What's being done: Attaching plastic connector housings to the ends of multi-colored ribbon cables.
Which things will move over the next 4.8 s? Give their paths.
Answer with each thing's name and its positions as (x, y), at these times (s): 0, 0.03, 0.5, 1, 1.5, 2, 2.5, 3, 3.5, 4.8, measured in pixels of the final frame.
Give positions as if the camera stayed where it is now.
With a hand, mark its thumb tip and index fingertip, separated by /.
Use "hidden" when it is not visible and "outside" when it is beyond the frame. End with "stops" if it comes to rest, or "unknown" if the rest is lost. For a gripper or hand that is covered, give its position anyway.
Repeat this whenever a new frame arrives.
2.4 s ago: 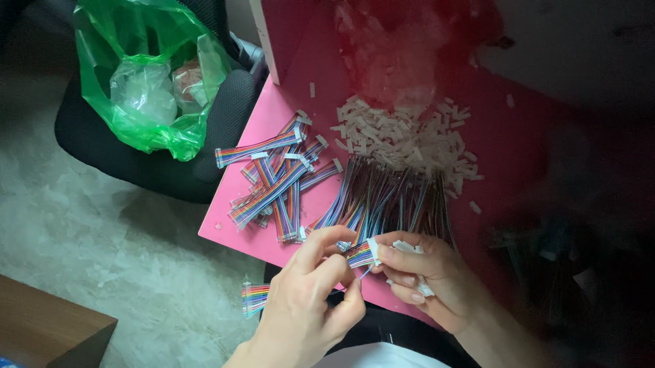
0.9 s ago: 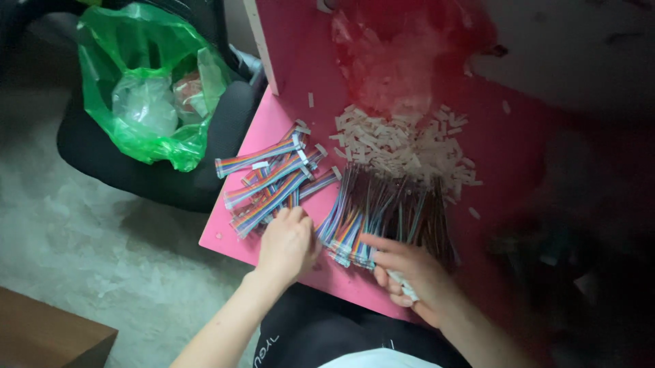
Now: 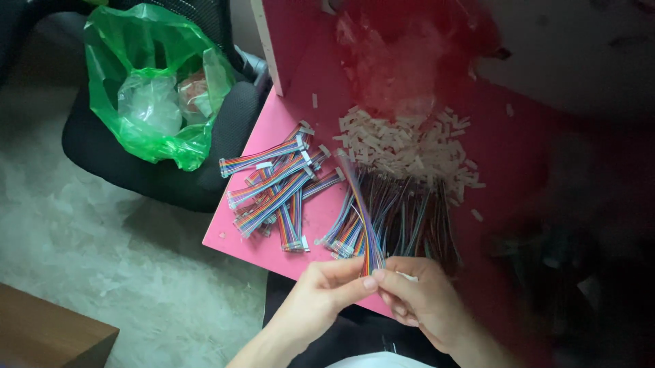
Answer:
rainbow ribbon cable: (363, 215) (367, 217) (352, 232) (346, 245) (359, 312) (361, 317) (342, 321) (332, 323) (330, 322) (315, 327)
handful of white connector housings: (406, 278) (407, 278) (413, 296) (416, 312) hidden hidden hidden (415, 278) stops
white connector housing: hidden hidden hidden hidden hidden hidden hidden hidden (375, 275) (382, 292)
left hand: (373, 280)/(387, 280) (371, 276)/(386, 276) (371, 259)/(389, 267) (330, 199)/(351, 203) (385, 282)/(396, 286) (388, 290)/(396, 296) (374, 270)/(384, 284) (367, 289)/(376, 299) (370, 289)/(383, 293) (368, 306)/(369, 318)
right hand: (376, 274)/(386, 293) (376, 275)/(386, 293) (384, 294)/(381, 304) (379, 316)/(370, 326) (397, 242)/(391, 271) (388, 247)/(389, 272) (383, 250)/(367, 256) (406, 254)/(385, 257) (386, 272)/(379, 276) (393, 291)/(374, 288)

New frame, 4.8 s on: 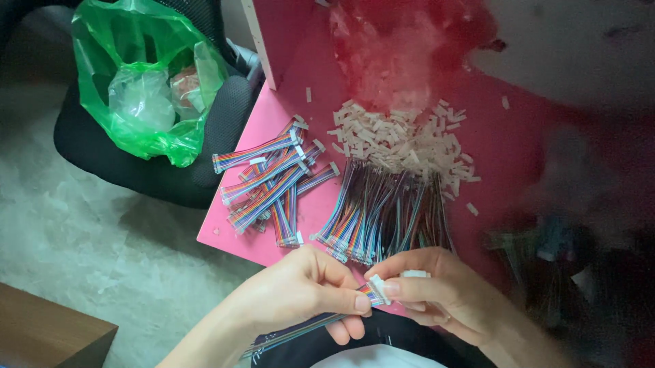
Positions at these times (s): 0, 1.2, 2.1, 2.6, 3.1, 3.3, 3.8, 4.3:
rainbow ribbon cable: (312, 323) (313, 307) (338, 290) (344, 280) (338, 273) (273, 199) (265, 194) (265, 194)
handful of white connector housings: (414, 278) (405, 267) (401, 274) (401, 267) (398, 262) (432, 273) (408, 270) (390, 267)
white connector housing: (380, 288) (366, 268) (363, 281) (365, 272) (361, 265) (306, 179) (304, 171) (304, 171)
left hand: (366, 302)/(367, 314) (352, 282)/(353, 301) (352, 288)/(346, 301) (353, 289)/(329, 303) (359, 277)/(354, 295) (300, 187)/(300, 191) (326, 251)/(327, 240) (353, 266)/(352, 254)
right hand: (391, 287)/(372, 284) (371, 275)/(367, 271) (368, 289)/(363, 285) (369, 275)/(363, 270) (370, 267)/(362, 266) (405, 230)/(393, 238) (389, 232)/(373, 241) (378, 232)/(372, 254)

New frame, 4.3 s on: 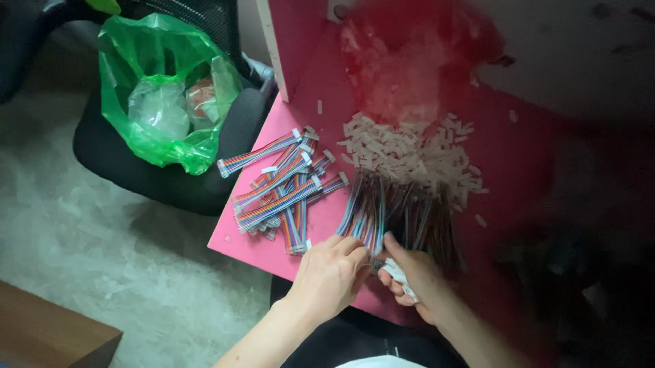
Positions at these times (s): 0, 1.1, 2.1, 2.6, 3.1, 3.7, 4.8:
rainbow ribbon cable: hidden (366, 216) (345, 219) (354, 244) (371, 308) (364, 312) (337, 302)
handful of white connector housings: (398, 276) (416, 286) (412, 283) (420, 301) hidden hidden (418, 274)
left hand: (363, 274)/(362, 261) (385, 268)/(394, 264) (373, 253)/(380, 260) (334, 198)/(352, 201) (391, 270)/(403, 271) (389, 272)/(402, 272) (365, 256)/(379, 258)
right hand: (387, 240)/(380, 262) (386, 280)/(375, 283) (378, 284)/(379, 297) (387, 307)/(381, 319) (407, 234)/(396, 262) (405, 237)/(410, 264) (418, 242)/(387, 243)

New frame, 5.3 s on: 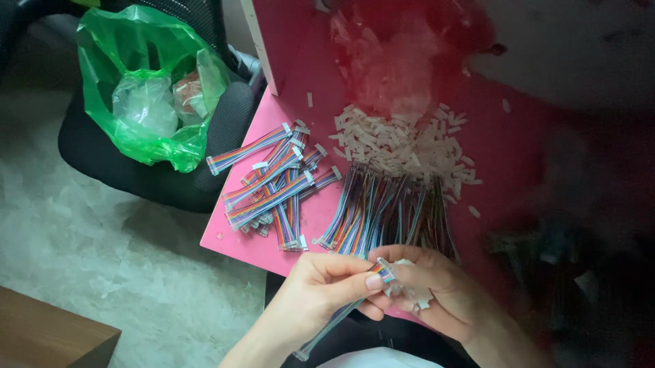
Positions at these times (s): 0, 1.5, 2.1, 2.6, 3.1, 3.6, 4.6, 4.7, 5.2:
rainbow ribbon cable: (341, 313) (321, 318) (316, 317) (314, 315) (349, 289) (352, 271) (280, 192) hidden hidden
bunch of ribbon cables with white connectors: (274, 187) (274, 187) (274, 187) (274, 187) (274, 187) (274, 187) (274, 187) (278, 189) (286, 196)
handful of white connector housings: (411, 292) (427, 287) (422, 269) (410, 278) (404, 282) (405, 267) (418, 275) (419, 270) (422, 299)
white connector housing: (387, 266) (388, 281) (382, 274) (372, 278) (367, 284) (370, 268) (307, 171) hidden hidden
left hand: (373, 278)/(389, 280) (371, 290)/(375, 303) (373, 291)/(367, 305) (371, 289)/(363, 301) (363, 292)/(355, 307) (367, 280)/(353, 287) (301, 180)/(299, 184) (291, 170)/(278, 155) (287, 220)/(261, 187)
right hand: (397, 267)/(377, 260) (399, 278)/(387, 277) (391, 281)/(384, 278) (379, 287)/(379, 283) (374, 292)/(373, 290) (375, 273)/(374, 270) (391, 245)/(383, 248) (406, 237)/(393, 247) (413, 264)/(401, 275)

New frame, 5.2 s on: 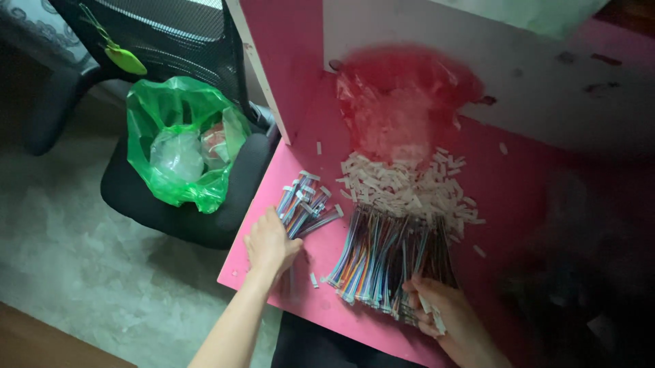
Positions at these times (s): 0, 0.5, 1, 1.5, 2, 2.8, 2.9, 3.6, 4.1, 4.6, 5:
rainbow ribbon cable: hidden hidden hidden hidden hidden hidden hidden (385, 257) (340, 253) (315, 294) (350, 258)
bunch of ribbon cables with white connectors: (294, 220) (288, 219) (233, 227) (191, 274) (199, 209) (212, 148) stops
handful of white connector housings: (433, 314) (401, 296) (348, 270) (359, 283) (372, 297) (452, 277) (451, 293) (427, 344) (379, 319) (405, 249) (401, 251)
left hand: (298, 241)/(272, 211) (295, 234)/(279, 222) (253, 233)/(257, 227) (206, 272)/(219, 269) (214, 202)/(215, 203) (376, 302)/(359, 286) (363, 298)/(359, 281) (363, 268)/(391, 287) (347, 216)/(359, 229) (361, 258)/(364, 271) (346, 254)/(359, 257)
right hand: (421, 279)/(411, 291) (378, 287)/(374, 298) (325, 267)/(332, 267) (316, 265)/(315, 242) (365, 294)/(369, 304) (459, 247)/(440, 250) (446, 257)/(428, 253) (403, 315)/(391, 331) (343, 317)/(346, 333) (365, 235)/(359, 259) (370, 230)/(362, 258)

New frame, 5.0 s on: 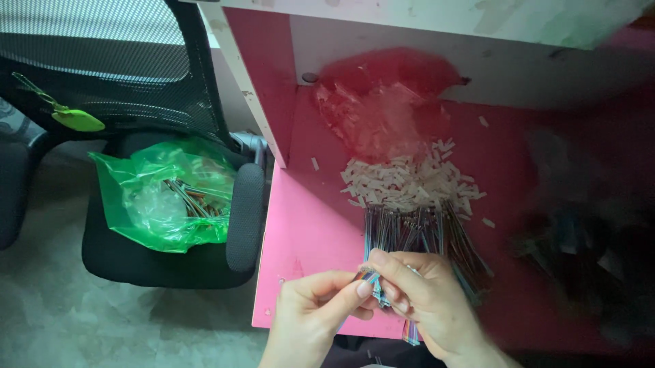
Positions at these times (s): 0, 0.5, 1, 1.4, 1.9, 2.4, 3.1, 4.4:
rainbow ribbon cable: (366, 288) (338, 329) (344, 345) (340, 349) (333, 358) (319, 357) (314, 354) (314, 350)
handful of white connector housings: (412, 272) (407, 277) (411, 314) (412, 329) (418, 316) (421, 316) (415, 310) (399, 310)
white connector housing: hidden hidden hidden hidden (376, 322) (383, 323) (381, 324) (366, 311)
left hand: (362, 286)/(374, 286) (361, 287)/(373, 293) (370, 316)/(387, 311) (369, 320)/(382, 320) (367, 348)/(369, 353) (363, 344)/(364, 353) (359, 338)/(362, 349) (360, 323)/(355, 335)
right hand: (379, 257)/(377, 286) (378, 259)/(363, 284) (385, 284)/(371, 281) (377, 297)/(365, 302) (390, 323)/(374, 319) (392, 324)/(377, 316) (392, 323)/(377, 316) (369, 315)/(364, 308)

